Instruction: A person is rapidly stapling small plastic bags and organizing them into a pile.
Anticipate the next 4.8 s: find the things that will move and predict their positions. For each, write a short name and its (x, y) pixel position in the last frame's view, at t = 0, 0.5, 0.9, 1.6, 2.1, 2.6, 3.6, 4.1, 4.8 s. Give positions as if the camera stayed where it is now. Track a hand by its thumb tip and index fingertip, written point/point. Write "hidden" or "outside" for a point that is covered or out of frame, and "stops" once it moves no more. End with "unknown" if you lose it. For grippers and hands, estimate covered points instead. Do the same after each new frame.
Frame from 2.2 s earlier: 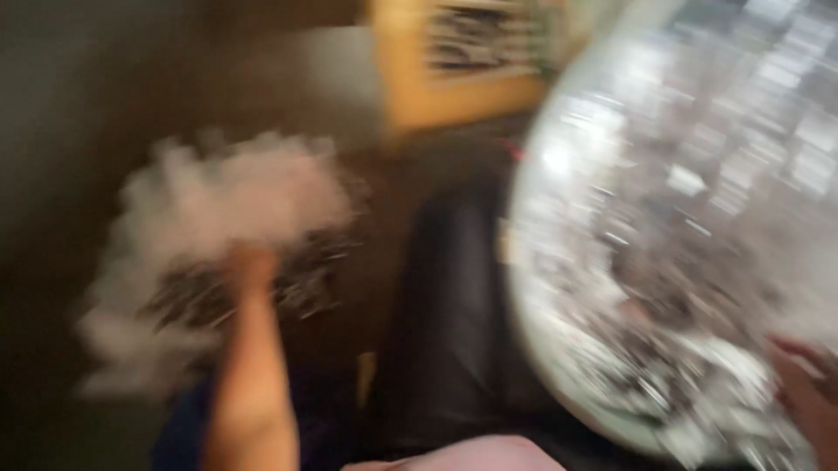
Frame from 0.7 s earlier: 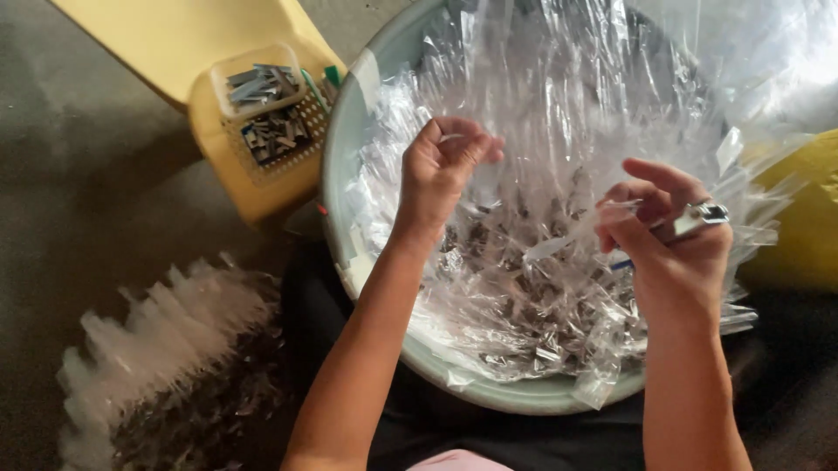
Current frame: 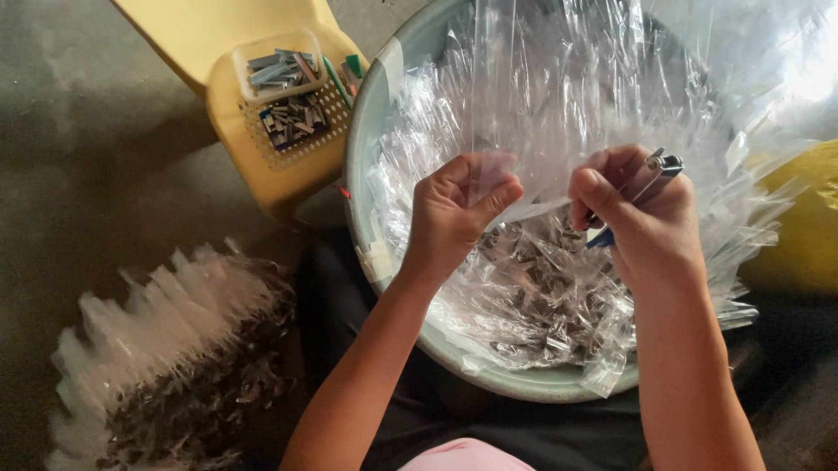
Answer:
blue and silver stapler: (642, 187) (609, 193) (638, 167) (739, 170) (580, 195) (620, 156) hidden hidden (692, 307)
bundle of clear plastic bags: (537, 207) (524, 219) (541, 191) (569, 158) (493, 245) (511, 192) (168, 226) hidden hidden
left hand: (520, 189)/(512, 162) (511, 197)/(503, 166) (507, 226)/(512, 209) (373, 154)/(406, 132) (481, 228)/(486, 241) (505, 222)/(506, 257) (202, 284)/(213, 282) (233, 355)/(231, 354) (536, 125)/(504, 92)
right hand: (582, 182)/(585, 182) (564, 207)/(564, 196) (586, 176)/(589, 169) (642, 178)/(659, 183) (515, 223)/(499, 192) (548, 140)/(552, 121) (502, 131)/(517, 111) unknown

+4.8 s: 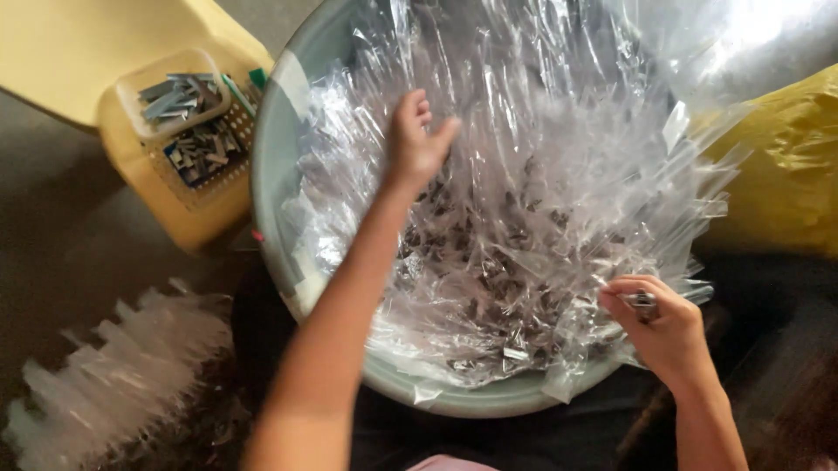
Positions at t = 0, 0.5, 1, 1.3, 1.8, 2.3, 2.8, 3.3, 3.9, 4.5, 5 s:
blue and silver stapler: (642, 304) (706, 288) (579, 194) (590, 174) (488, 247) (477, 236) (497, 227) (481, 250) (496, 216) (458, 213) (526, 153)
bundle of clear plastic bags: (557, 271) (584, 276) (478, 244) (475, 202) (404, 282) (398, 276) (412, 258) (403, 285) (414, 242) (421, 241) (172, 247)
left hand: (457, 127)/(420, 93) (438, 125)/(441, 117) (430, 252)/(423, 269) (421, 268)/(428, 274) (404, 260)/(414, 255) (376, 267)/(405, 287) (387, 305)/(420, 251) (391, 319)/(414, 286) (413, 282)/(430, 297) (412, 275)/(424, 296) (181, 347)/(206, 350)
right hand: (608, 297)/(610, 296) (623, 287)/(631, 277) (527, 192)/(520, 131) (544, 157)/(550, 153) (435, 286)/(417, 230) (422, 274)/(403, 197) (439, 253)/(429, 198) (427, 298)/(402, 242) (426, 239)/(438, 232) (448, 156)/(421, 201) (509, 106)/(507, 144)

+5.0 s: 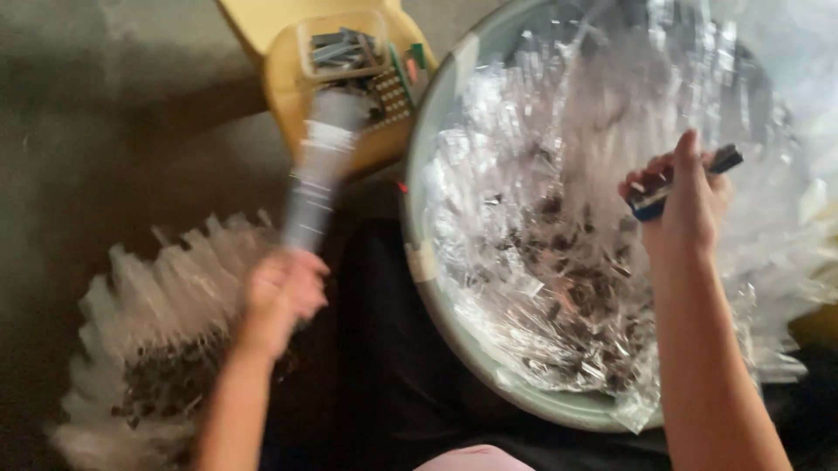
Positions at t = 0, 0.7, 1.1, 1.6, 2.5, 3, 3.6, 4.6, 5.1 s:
blue and silver stapler: (683, 181) (543, 241) (678, 293) outside (743, 188) (692, 207) (694, 210) outside (771, 227)
bundle of clear plastic bags: hidden hidden hidden outside (687, 214) (644, 217) (641, 226) (781, 249) (727, 231)
left hand: (300, 266)/(315, 277) (255, 254)/(221, 233) (615, 303)/(631, 281) (684, 146)/(605, 124) (620, 206)/(621, 189) (586, 218)/(579, 237) (611, 261)/(585, 270) (595, 166)/(593, 170) (618, 240)/(626, 228)
right hand: (681, 133)/(666, 167) (506, 249)/(507, 237) (620, 283)/(620, 267) outside (700, 163)/(677, 144) (618, 215)/(619, 194) (624, 213)/(630, 195) (790, 259)/(812, 249) (694, 223)/(692, 205)

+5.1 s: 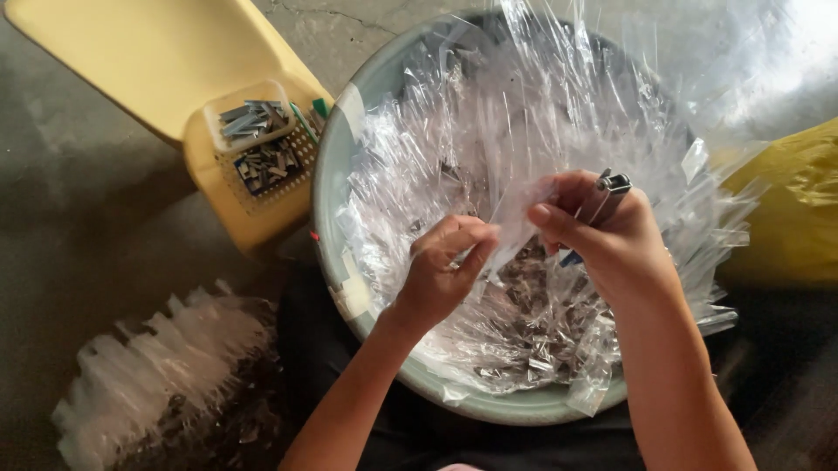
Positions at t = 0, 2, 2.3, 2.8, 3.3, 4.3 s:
blue and silver stapler: (598, 207) hidden hidden (458, 190) (610, 191) (525, 198)
bundle of clear plastic bags: (513, 229) hidden (124, 342) stops
bundle of clear plastic bags: hidden hidden hidden hidden (514, 200) (451, 221)
left hand: (493, 244)/(499, 231) (246, 378)/(221, 360) (246, 383)/(219, 376) (402, 245)/(373, 222) (398, 172)/(399, 174) (431, 216)/(403, 171)

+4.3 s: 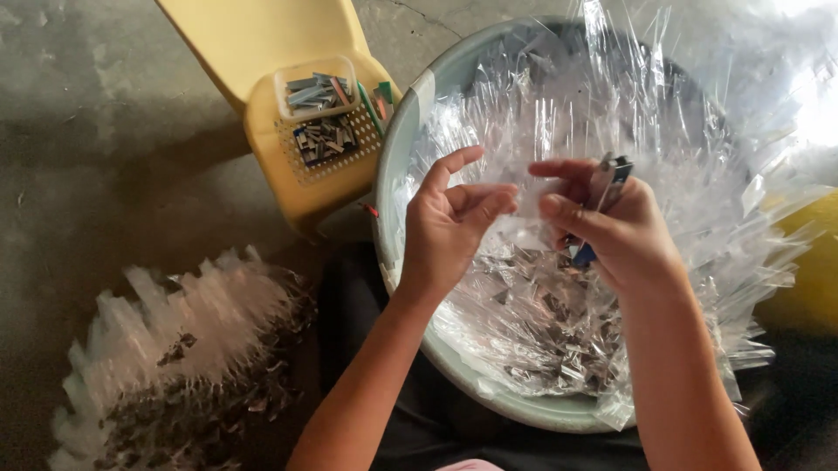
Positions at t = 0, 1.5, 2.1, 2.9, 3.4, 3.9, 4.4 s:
blue and silver stapler: (601, 196) (800, 268) (659, 228) (563, 201) (594, 181) (526, 259) (540, 253)
bundle of clear plastic bags: (524, 209) (712, 230) (567, 252) (510, 207) (436, 240) hidden hidden
left hand: (510, 199)/(484, 154) (536, 263)/(572, 246) (544, 207)/(554, 220) (495, 229)/(504, 257) (388, 304)/(402, 313) (250, 320)/(209, 320) (323, 315)/(296, 283)
right hand: (544, 203)/(550, 179) (768, 230)/(799, 216) (598, 236)/(592, 194) (553, 163)/(514, 170) (600, 132)/(595, 160) (509, 258)/(512, 247) (521, 251)/(523, 245)

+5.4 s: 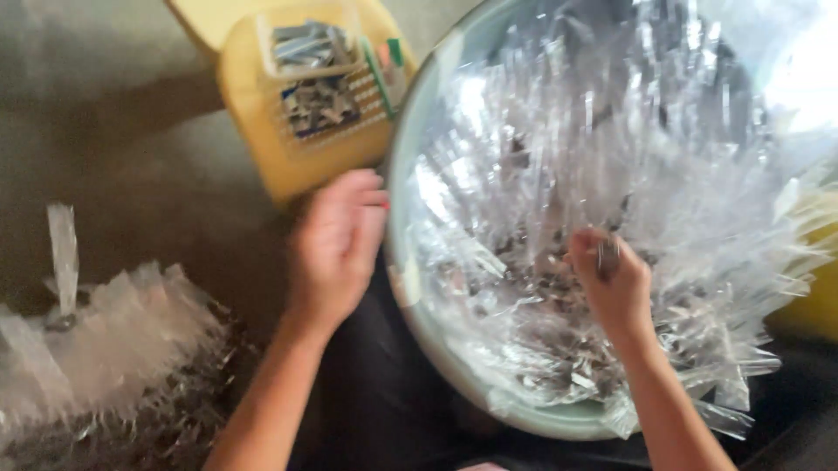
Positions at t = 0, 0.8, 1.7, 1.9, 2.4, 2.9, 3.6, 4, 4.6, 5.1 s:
blue and silver stapler: (606, 258) (715, 179) (792, 252) (758, 242) outside (782, 261) (747, 238) (634, 219) (678, 172) (513, 251)
bundle of clear plastic bags: hidden (614, 204) (653, 255) (643, 250) (757, 282) (663, 258) (634, 238) (567, 196) (494, 255) (224, 283)
left hand: (376, 212)/(363, 174) (563, 96)/(560, 97) (637, 233)/(635, 232) (632, 251)/(635, 247) (519, 247)/(526, 243) (530, 165)/(530, 157) (620, 273)/(623, 297) (560, 229)/(554, 273) (424, 330)/(425, 344) (251, 295)/(235, 306)
right hand: (568, 246)/(571, 238) (668, 157)/(666, 160) (705, 249)/(700, 224) (686, 254)/(664, 209) (819, 259)/outside (707, 246)/(711, 253) (669, 223)/(680, 211) (628, 186)/(583, 173) (680, 118)/(658, 158) (502, 261)/(517, 271)

